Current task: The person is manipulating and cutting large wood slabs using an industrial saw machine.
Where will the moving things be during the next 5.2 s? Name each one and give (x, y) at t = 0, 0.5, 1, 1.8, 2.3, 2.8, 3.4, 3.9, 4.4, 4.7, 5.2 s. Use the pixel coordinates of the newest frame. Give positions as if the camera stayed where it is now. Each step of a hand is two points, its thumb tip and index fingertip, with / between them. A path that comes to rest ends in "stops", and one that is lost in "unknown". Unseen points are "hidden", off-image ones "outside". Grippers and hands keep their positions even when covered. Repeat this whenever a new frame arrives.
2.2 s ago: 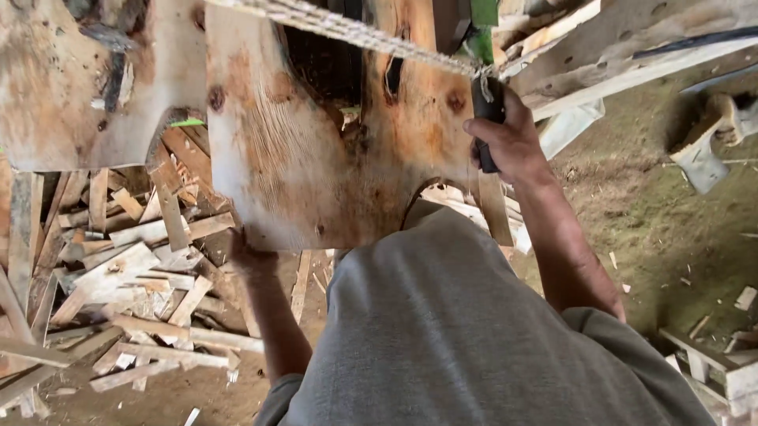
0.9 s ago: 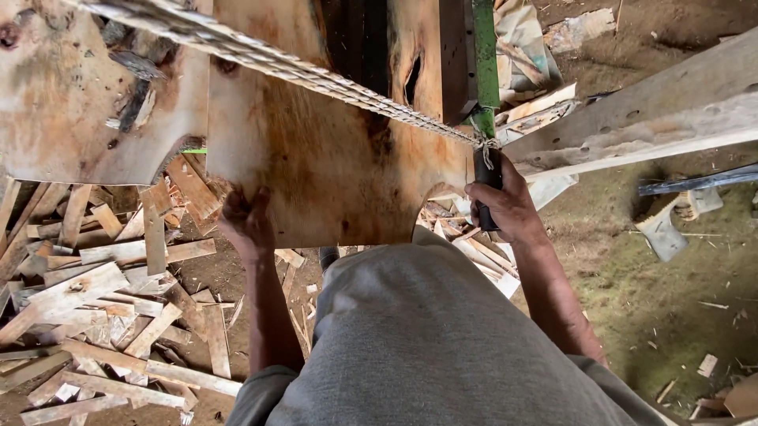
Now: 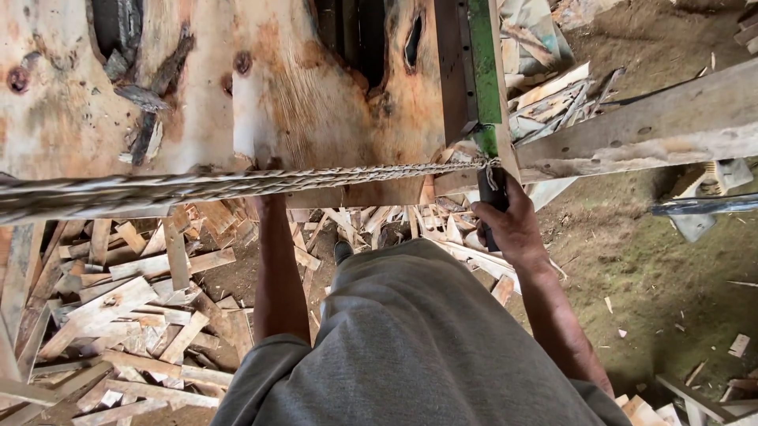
green cutter blade lever with black handle: (480, 89) (441, 89) (479, 82) (466, 96) (478, 100) (486, 100) (522, 69) (472, 94) (505, 86) (476, 99) (498, 96)
forked wood sheet with long gap: (338, 118) (321, 120) (339, 115) (344, 113) (349, 113) (352, 107) (359, 85) (360, 92) (355, 91) (359, 88) (365, 119)
left hand: (265, 156)/(256, 161) (271, 155)/(252, 155) (267, 152)/(235, 151) (369, 185)/(354, 143) (353, 167)/(368, 149) (356, 150)/(368, 130) (355, 151)/(369, 122) (383, 165)/(369, 124) (380, 154)/(365, 116) (397, 137)/(390, 112) (556, 227)/(559, 184)
right hand: (474, 207)/(482, 178) (443, 196)/(456, 179) (473, 194)/(488, 172) (460, 200)/(482, 177) (476, 198)/(492, 180) (486, 199)/(506, 186) (520, 176)/(539, 154) (467, 195)/(485, 190) (496, 182)/(516, 165) (475, 201)/(499, 184) (511, 201)/(504, 188)

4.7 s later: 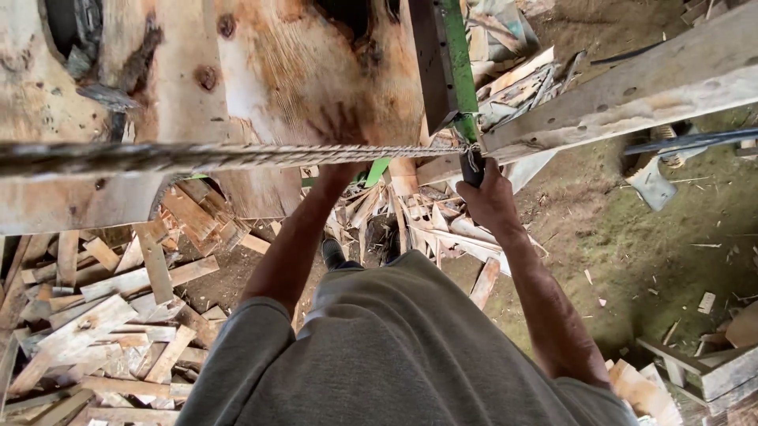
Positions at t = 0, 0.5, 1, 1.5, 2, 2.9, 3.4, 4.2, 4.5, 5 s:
green cutter blade lever with black handle: (455, 77) (476, 67) (447, 116) (464, 81) (442, 73) stops
forked wood sheet with long gap: (332, 77) (344, 106) (344, 106) (333, 94) (314, 144) (274, 181) (225, 188) (232, 162) (246, 165) (288, 181)
left hand: (376, 125)/(366, 100) (547, 199)/(546, 156) (519, 240)/(510, 203) (352, 166)/(357, 168) (339, 202)/(349, 196) (285, 259)/(269, 226) (312, 239)/(302, 220) (226, 267)/(243, 251) (229, 258)/(233, 256) (240, 245)/(253, 243)
right hand: (462, 182)/(484, 163) (497, 179)/(488, 167) (451, 224)/(458, 197) (462, 192)/(475, 191) (467, 182)/(442, 185) (295, 235)/(284, 212) (227, 264)/(215, 214) (328, 219)/(329, 213) (331, 213)/(337, 211) (385, 215)/(374, 206)

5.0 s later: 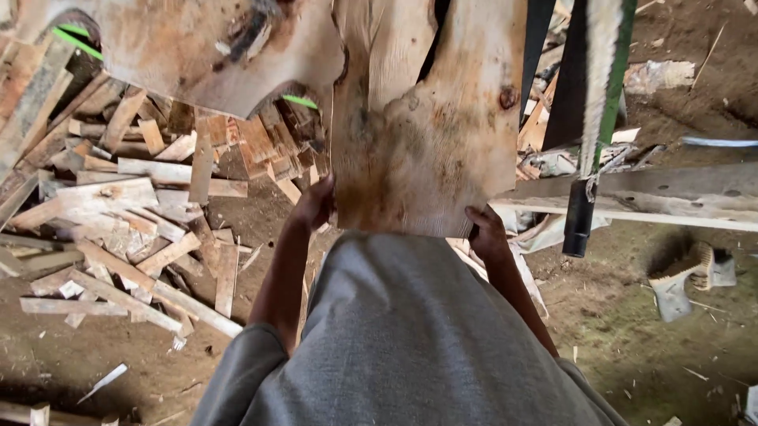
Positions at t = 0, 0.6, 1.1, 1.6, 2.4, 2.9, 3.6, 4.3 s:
forked wood sheet with long gap: (426, 136) (436, 138) (436, 138) (426, 151) (376, 99) (92, 79) outside outside
left hand: (330, 177)/(339, 181) (350, 150)/(355, 146) (353, 149)/(359, 155) (363, 166)/(359, 154) (309, 192)/(303, 181) outside/(12, 174) (264, 166)/(267, 160) (433, 229)/(434, 194)
right hand: (470, 211)/(462, 199) (467, 208)/(472, 196) (483, 206)/(488, 194) (469, 222)/(470, 211) (453, 162)/(452, 169) (157, 54)/(162, 57) (315, 154)/(313, 142) (444, 221)/(451, 209)

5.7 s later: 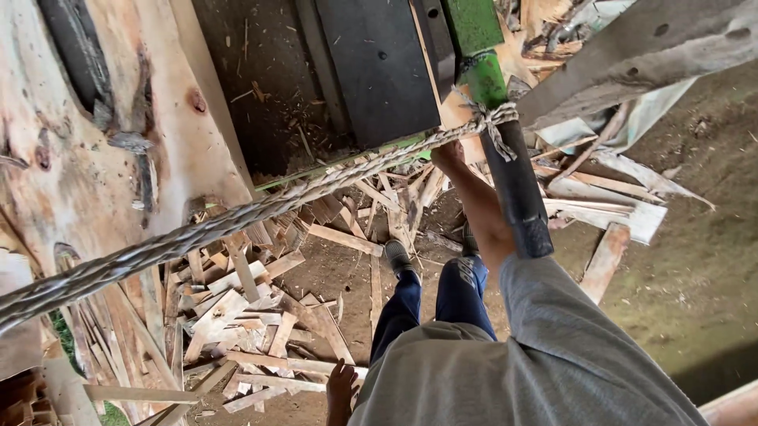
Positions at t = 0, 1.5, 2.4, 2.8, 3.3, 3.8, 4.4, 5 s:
wood sheet with arched notch and knot hole: (515, 53) outside (448, 69) (505, 81) (628, 74) outside outside outside
left hand: (350, 363)/(345, 353) (468, 161)/(443, 123) (487, 216)/(481, 201) (487, 216)/(463, 178) (573, 216)/(570, 156) (498, 32)/outside (340, 247)/(351, 225) (235, 155)/(232, 124)
right hand: (436, 145)/(437, 125) (428, 68)/(430, 36) (460, 20)/(465, 18) (519, 16)/(541, 13) outside unknown

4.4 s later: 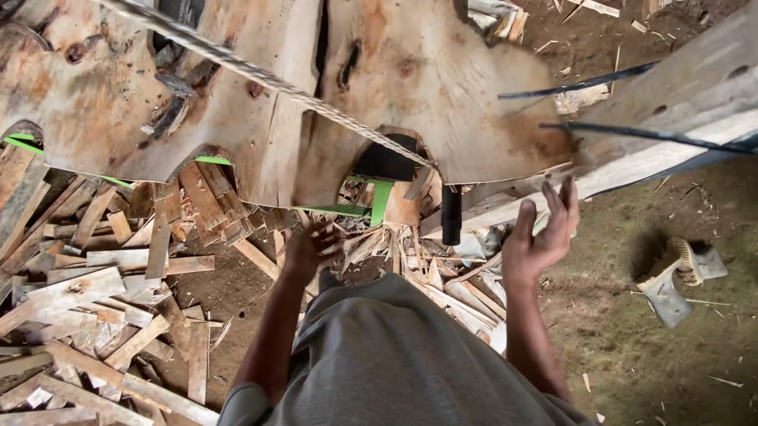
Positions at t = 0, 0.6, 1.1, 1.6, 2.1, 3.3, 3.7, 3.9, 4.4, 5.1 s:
green cutter blade lever with black handle: (451, 201) (451, 201) (451, 201) (447, 100) (433, 107) (446, 84) (444, 111) (443, 86) (442, 107) (431, 82)
wood sheet with arched notch and knot hole: (420, 89) (419, 58) (317, 39) (267, 62) (321, 120) (370, 111) (369, 115) (362, 105) (361, 102) (367, 120)
left hand: (327, 228)/(338, 223) (304, 130)/(309, 116) (185, 120)/(187, 109) (185, 154)/(185, 147) (241, 233)/(245, 218) (296, 195)/(299, 180) (295, 193)/(295, 186) (293, 168)/(297, 167) (297, 146)/(304, 147) (297, 177)/(308, 182)
right hand: (531, 198)/(547, 184) (511, 153)/(520, 148) (485, 177)/(481, 172) (437, 200)/(439, 198) (422, 197)/(427, 194) (438, 178)/(442, 175) (418, 202)/(429, 202) (456, 197)/(430, 181) (426, 197)/(440, 191) (412, 166)/(429, 152)

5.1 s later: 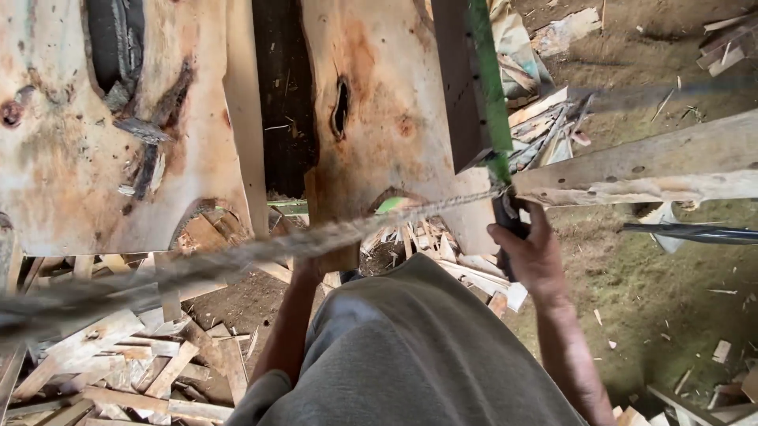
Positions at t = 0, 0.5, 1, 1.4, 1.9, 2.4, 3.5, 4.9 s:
green cutter blade lever with black handle: (488, 106) (518, 87) (518, 115) (494, 124) (494, 122) (488, 121) (499, 114) (491, 124)
wood sheet with arched notch and knot hole: (385, 130) (387, 111) (398, 128) (386, 159) (388, 135) (383, 153) (381, 119) (382, 91)
left hand: (320, 213)/(328, 210) (325, 209)/(326, 204) (325, 217)/(323, 203) (324, 280)/(322, 264) (329, 234)/(332, 218) (316, 275)/(320, 259) (328, 224)/(324, 210) (329, 179)/(330, 174)
right hand: (492, 228)/(504, 203) (540, 218)/(538, 200) (540, 244)/(538, 214) (528, 245)/(525, 218) (525, 246)/(523, 226) (528, 249)/(523, 230) (533, 249)/(527, 229) (502, 241)/(504, 229)

